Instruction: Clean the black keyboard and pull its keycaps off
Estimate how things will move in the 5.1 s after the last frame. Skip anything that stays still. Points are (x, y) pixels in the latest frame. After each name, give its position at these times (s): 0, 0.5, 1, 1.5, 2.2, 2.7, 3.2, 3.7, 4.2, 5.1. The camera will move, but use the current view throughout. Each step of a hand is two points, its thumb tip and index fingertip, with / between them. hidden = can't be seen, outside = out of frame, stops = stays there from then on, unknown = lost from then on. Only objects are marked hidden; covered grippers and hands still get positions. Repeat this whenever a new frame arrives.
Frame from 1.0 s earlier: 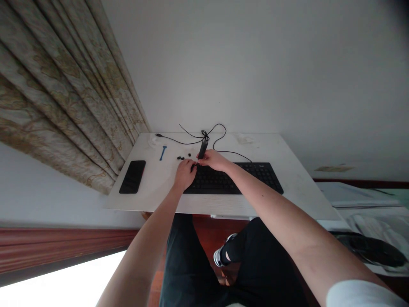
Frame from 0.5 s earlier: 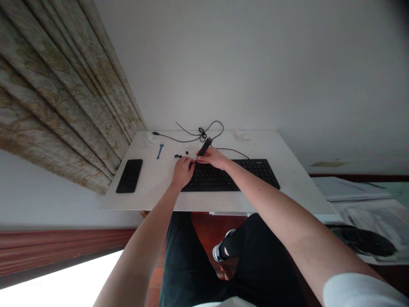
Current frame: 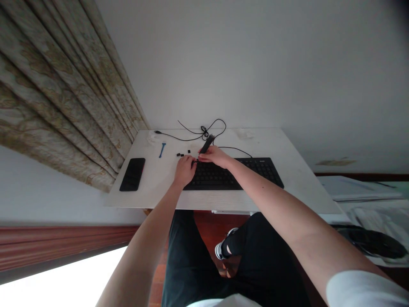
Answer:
dark long-handled prying tool: (206, 145) (206, 149) (199, 143) (202, 142) (301, 158) (303, 157) (305, 155) (221, 142) (210, 147) (209, 148)
left hand: (195, 163)/(196, 163) (194, 164)/(196, 163) (195, 163)/(196, 162) (195, 163)/(195, 162) (191, 157)/(191, 156) (192, 156)/(196, 154) (197, 163)/(201, 162) (198, 165)/(199, 156) (196, 163)/(198, 156) (198, 164)/(200, 162)
right hand: (197, 158)/(198, 154) (198, 157)/(197, 156) (192, 156)/(195, 153) (194, 155)/(197, 152) (283, 156)/(282, 161) (285, 155)/(284, 160) (282, 152)/(283, 156) (208, 152)/(210, 151) (200, 159)/(201, 156) (202, 161)/(201, 157)

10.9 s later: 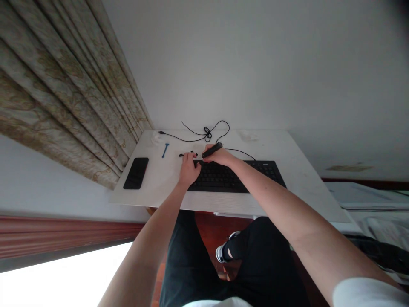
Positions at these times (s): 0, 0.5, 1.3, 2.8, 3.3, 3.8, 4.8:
dark long-handled prying tool: (212, 150) (217, 148) (213, 151) hidden (209, 143) (239, 150) (315, 168)
left hand: (197, 164)/(197, 156) (201, 161)/(203, 161) (200, 167)/(203, 162) (201, 164)/(202, 164) (201, 164)/(202, 164) (201, 164)/(203, 164) (197, 159)/(199, 157)

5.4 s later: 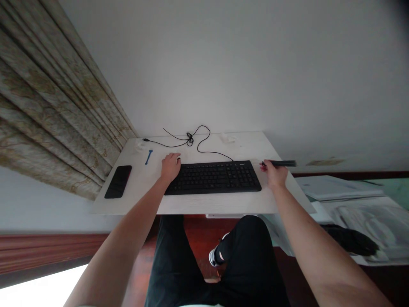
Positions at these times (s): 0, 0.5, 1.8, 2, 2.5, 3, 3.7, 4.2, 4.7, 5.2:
dark long-handled prying tool: (279, 164) (278, 159) (192, 151) (191, 150) (196, 149) (196, 147) (194, 151) (196, 149) stops
left hand: (179, 161)/(181, 157) (185, 169)/(187, 167) stops
right hand: (263, 161)/(264, 162) (260, 157)/(261, 158) (187, 163)/(187, 162) (185, 163)/(186, 160) (187, 160)/(189, 157) (185, 158)/(187, 156) (186, 163)/(187, 160) (187, 161)/(188, 158) stops

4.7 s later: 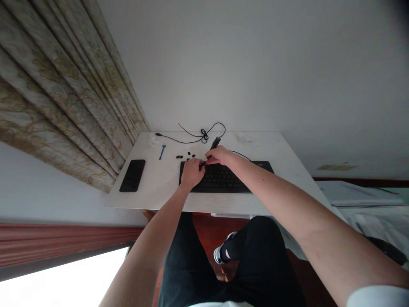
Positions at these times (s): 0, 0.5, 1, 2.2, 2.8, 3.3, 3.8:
dark long-handled prying tool: (214, 146) (214, 146) (214, 146) (221, 154) (215, 166) (290, 157) (303, 166)
left hand: (203, 167)/(203, 164) (205, 166)/(204, 164) (205, 166)/(204, 165) (204, 166)/(204, 165) (203, 166)/(203, 164) (202, 165)/(203, 165) (198, 159)/(199, 157)
right hand: (203, 156)/(205, 153) (203, 156)/(206, 154) (204, 157)/(206, 154) (207, 161)/(210, 158) (206, 167)/(205, 167) (271, 155)/(270, 157) (285, 162)/(283, 166)

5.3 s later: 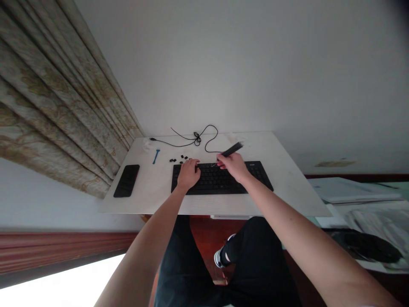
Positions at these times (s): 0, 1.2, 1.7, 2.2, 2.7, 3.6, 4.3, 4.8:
dark long-handled prying tool: (231, 151) (206, 154) (210, 154) (206, 147) (210, 145) (250, 154) (287, 163) (281, 154)
right hand: (217, 155)/(218, 158) (201, 163)/(200, 163) (199, 162)/(200, 161) (197, 158)/(199, 155) (197, 155)/(201, 154) unknown

